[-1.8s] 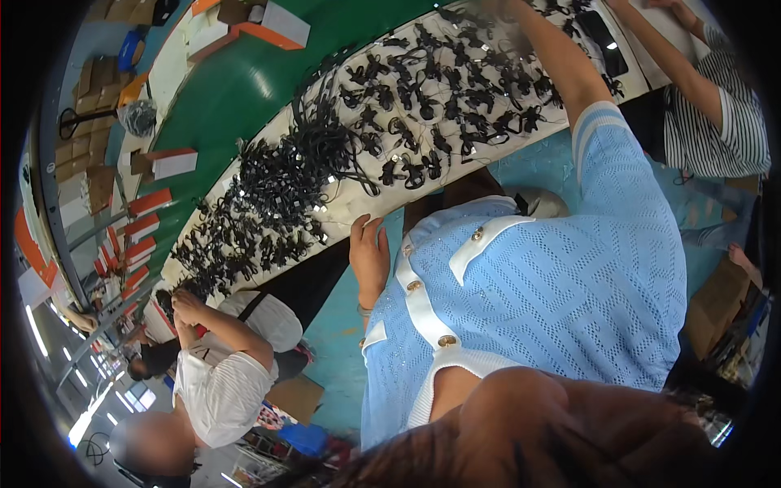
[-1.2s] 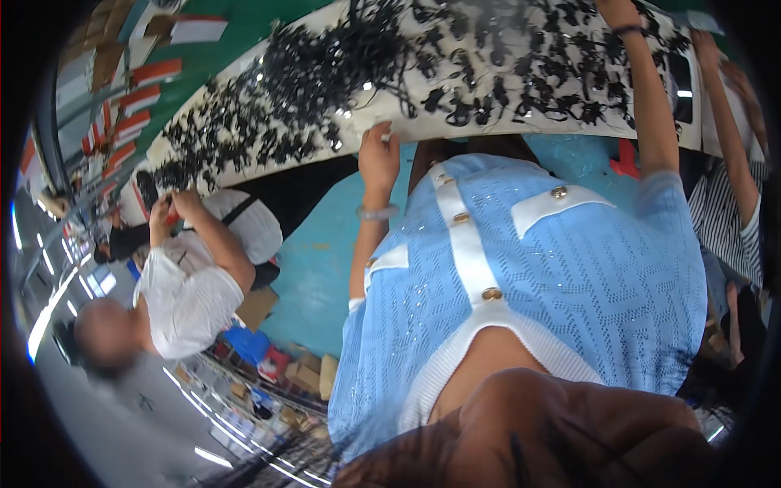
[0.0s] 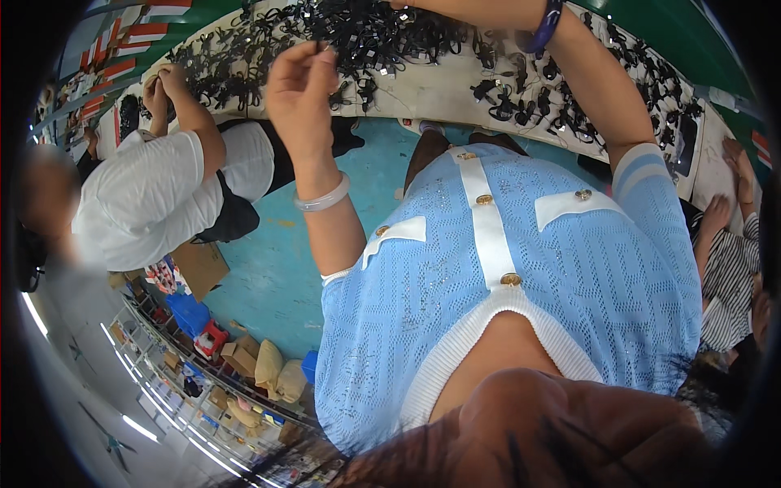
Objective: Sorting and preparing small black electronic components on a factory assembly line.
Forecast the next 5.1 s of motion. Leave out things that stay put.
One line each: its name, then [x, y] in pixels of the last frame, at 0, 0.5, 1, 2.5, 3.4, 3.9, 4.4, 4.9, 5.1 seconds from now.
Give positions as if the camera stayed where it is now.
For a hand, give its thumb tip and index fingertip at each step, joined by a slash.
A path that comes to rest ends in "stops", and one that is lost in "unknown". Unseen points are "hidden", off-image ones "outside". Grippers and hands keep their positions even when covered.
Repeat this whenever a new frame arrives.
black flat cable: [360, 27] [404, 51] [426, 84] [414, 62] [417, 71] [438, 122] [442, 120] [473, 71] [503, 75]
left hand: [331, 54]/[316, 41] [382, 76]/[380, 71] [394, 78]/[383, 74] [367, 76]/[364, 70] [377, 105]/[374, 100] [411, 114]/[410, 103] [429, 119]/[430, 112] [462, 83]/[459, 71] [494, 88]/[496, 71]
right hand: outside [442, 36]/[439, 21] [466, 98]/[467, 91] [468, 41]/[471, 57] [457, 37]/[457, 49] [446, 83]/[445, 82] [451, 119]/[458, 114] [500, 80]/[473, 79] [509, 82]/[490, 86]

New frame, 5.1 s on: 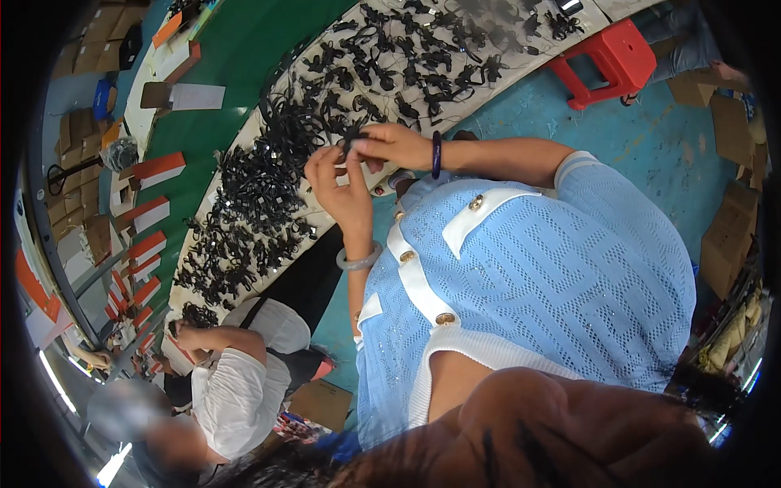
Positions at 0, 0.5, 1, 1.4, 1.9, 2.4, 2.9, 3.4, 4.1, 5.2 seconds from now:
black flat cable: hidden hidden hidden hidden hidden [304, 156] [245, 214] [247, 202] [237, 218] [302, 192]
left hand: [352, 159]/[339, 148] [413, 423]/[421, 404] [396, 459]/[404, 445] [393, 445]/[398, 433] [319, 238]/[328, 227] [315, 166]/[313, 165] [230, 250]/[220, 236] [274, 197]/[257, 179] [234, 194]/[224, 183] [300, 202]/[298, 200]
right hand: [357, 143]/[355, 155] outside outside outside [371, 162]/[369, 158] [380, 173]/[377, 172] [263, 183]/[250, 185] [224, 229]/[212, 241] [165, 243]/[160, 253] [320, 164]/[301, 154]

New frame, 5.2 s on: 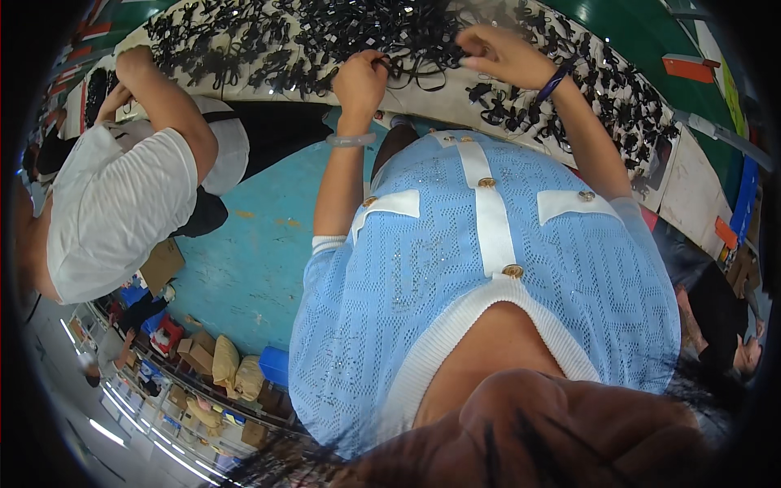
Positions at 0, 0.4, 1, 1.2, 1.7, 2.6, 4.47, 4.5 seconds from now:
black flat cable: [409, 56] [408, 50] [413, 63] [415, 52] [439, 88] [474, 68] hidden hidden
left hand: [386, 59]/[382, 56] [382, 47]/[382, 39] [381, 70]/[377, 62] [389, 73]/[386, 65] [422, 93]/[419, 83] [464, 68]/[464, 64] [437, 40]/[438, 30] [428, 32]/[427, 21]
right hand: [469, 63]/[461, 38] [440, 68]/[439, 80] [449, 64]/[449, 69] [449, 25]/[448, 40] [445, 80]/[444, 74] [491, 75]/[477, 68] [470, 52]/[454, 22] [480, 40]/[466, 17]

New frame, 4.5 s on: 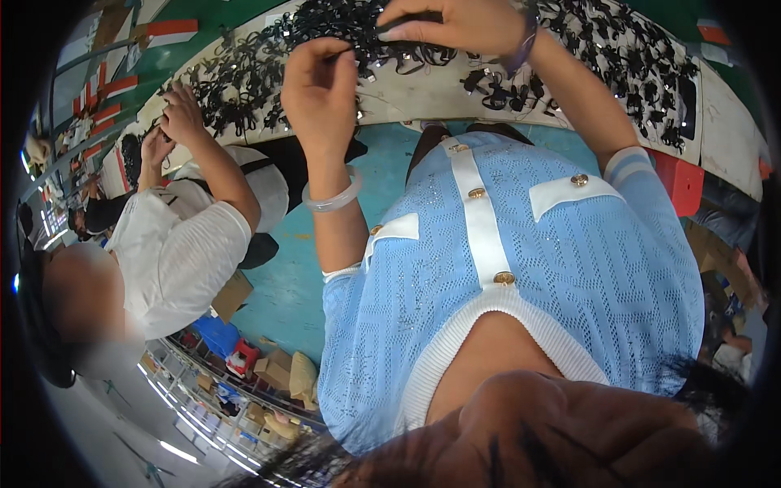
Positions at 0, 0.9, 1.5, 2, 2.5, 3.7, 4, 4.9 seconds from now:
black flat cable: [367, 43] [383, 48] [393, 91] [397, 90] [384, 97] [430, 95] [422, 87] [455, 101]
left hand: [361, 57]/[355, 48] [383, 73]/[370, 61] [364, 84]/[352, 80] [361, 89]/[351, 83] [359, 82]/[354, 79] [424, 96]/[416, 90] [430, 97]/[423, 88] [450, 113]/[443, 106]
right hand: [404, 45]/[383, 28] outside [426, 96]/[430, 104] [431, 100]/[438, 101] [412, 104]/[417, 101] [450, 105]/[448, 107] [415, 171]/[376, 131] [567, 236]/[558, 226]

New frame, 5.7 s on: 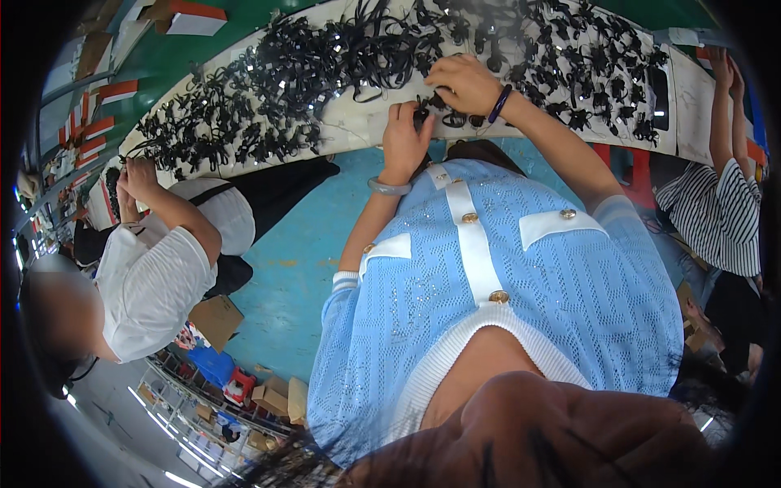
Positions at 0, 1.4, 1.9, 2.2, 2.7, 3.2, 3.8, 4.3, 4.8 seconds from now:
black flat cable: hidden outside [266, 26] [262, 48] [281, 151] [275, 109] [344, 114] [345, 115] [337, 118]
left hand: [430, 120]/[417, 108] [348, 25]/outside unknown
right hand: [443, 88]/[432, 82] outside unknown

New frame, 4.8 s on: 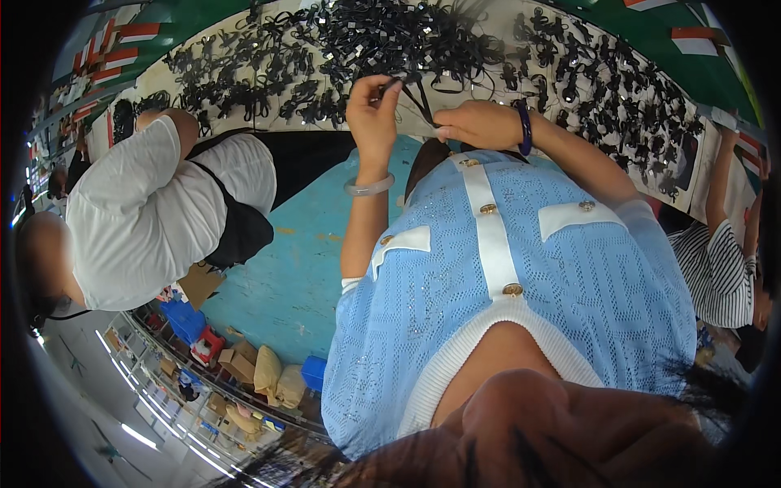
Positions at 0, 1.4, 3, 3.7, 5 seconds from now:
black flat cable: [417, 100] [441, 118] [443, 111] hidden hidden
black flat cable: hidden hidden hidden [434, 69] [467, 90]
left hand: [397, 89]/[391, 84] [444, 121]/[434, 111] [433, 98]/[431, 96] [441, 76]/[434, 72] [443, 116]/[438, 113]
right hand: [442, 126]/[451, 123] [605, 323]/[557, 302] [712, 284]/[720, 268] [634, 66]/[630, 28] [509, 76]/[498, 64]

